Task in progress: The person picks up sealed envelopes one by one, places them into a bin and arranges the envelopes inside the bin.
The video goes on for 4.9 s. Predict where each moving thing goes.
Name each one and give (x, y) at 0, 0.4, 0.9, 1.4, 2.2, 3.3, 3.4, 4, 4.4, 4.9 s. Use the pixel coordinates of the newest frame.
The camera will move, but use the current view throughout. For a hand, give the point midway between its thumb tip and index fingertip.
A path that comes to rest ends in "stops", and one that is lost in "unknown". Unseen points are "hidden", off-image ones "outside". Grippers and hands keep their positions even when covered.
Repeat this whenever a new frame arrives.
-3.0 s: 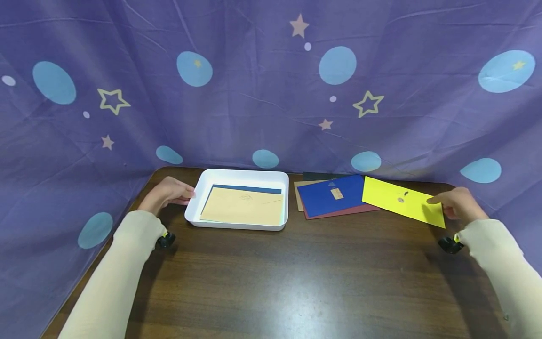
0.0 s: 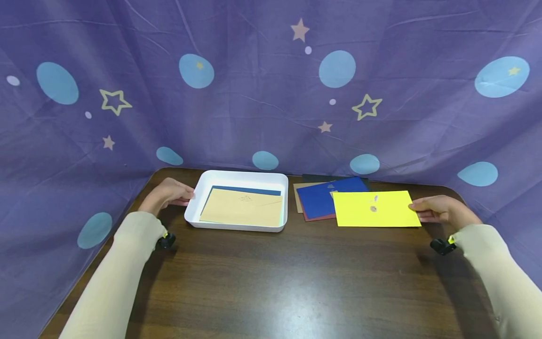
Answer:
yellow envelope: (374, 210) (371, 211) (369, 211) (368, 210) (360, 196) (334, 182) (331, 181) (313, 183) (305, 188) (300, 193)

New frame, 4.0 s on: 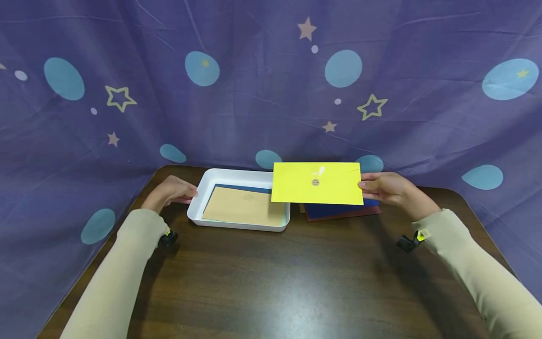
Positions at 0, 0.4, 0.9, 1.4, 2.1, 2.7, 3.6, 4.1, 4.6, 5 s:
yellow envelope: (317, 183) (309, 188) (304, 192) (300, 195) (291, 195) (274, 198) (261, 194) (255, 193) (246, 197) (244, 200)
right hand: (350, 182) (340, 184) (334, 185) (327, 184) (318, 183) (301, 187) (287, 184) (281, 185) (274, 191) (271, 195)

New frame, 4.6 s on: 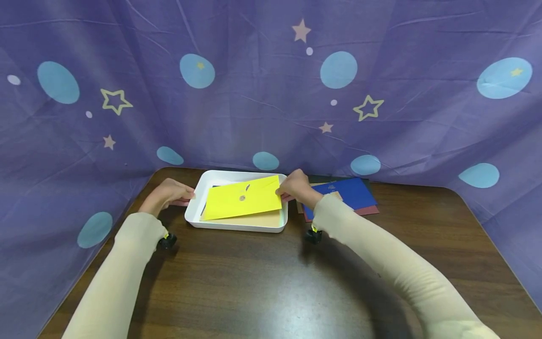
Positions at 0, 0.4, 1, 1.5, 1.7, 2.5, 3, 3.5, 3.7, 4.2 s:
right hand: (272, 193) (268, 197) (269, 193) (269, 191) (269, 190) (268, 191) (268, 195) (271, 190) (276, 188) (291, 186)

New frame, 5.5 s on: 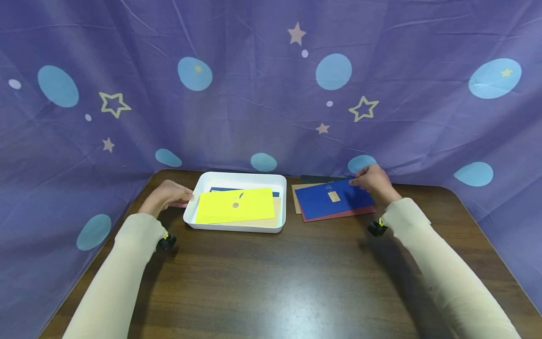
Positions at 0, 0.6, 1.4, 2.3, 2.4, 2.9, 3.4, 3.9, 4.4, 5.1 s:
right hand: (347, 182) (353, 186) (353, 190) (354, 191) (354, 191) (356, 193) (359, 192) (362, 192) (364, 192) (370, 194)

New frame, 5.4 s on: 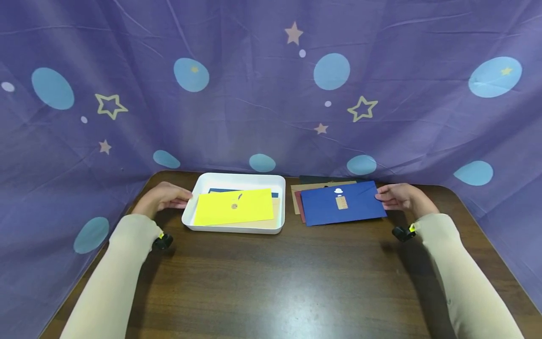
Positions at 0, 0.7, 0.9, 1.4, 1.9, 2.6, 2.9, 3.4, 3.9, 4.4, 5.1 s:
blue envelope with tan sticker: (342, 202) (341, 191) (337, 189) (321, 186) (310, 180) (291, 183) (285, 189) (279, 193) (278, 195) (278, 199) (260, 203)
right hand: (370, 195) (373, 191) (369, 189) (357, 183) (345, 178) (324, 173) (316, 175) (306, 177) (302, 177) (303, 181) (287, 190)

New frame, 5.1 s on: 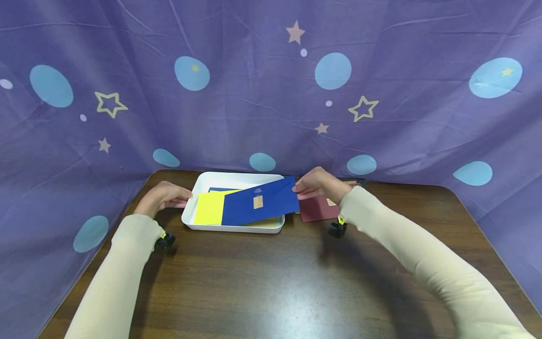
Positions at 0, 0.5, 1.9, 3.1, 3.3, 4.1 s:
blue envelope with tan sticker: (260, 202) (255, 202) (236, 203) (233, 205) stops
right hand: (288, 190) (283, 191) (264, 194) stops

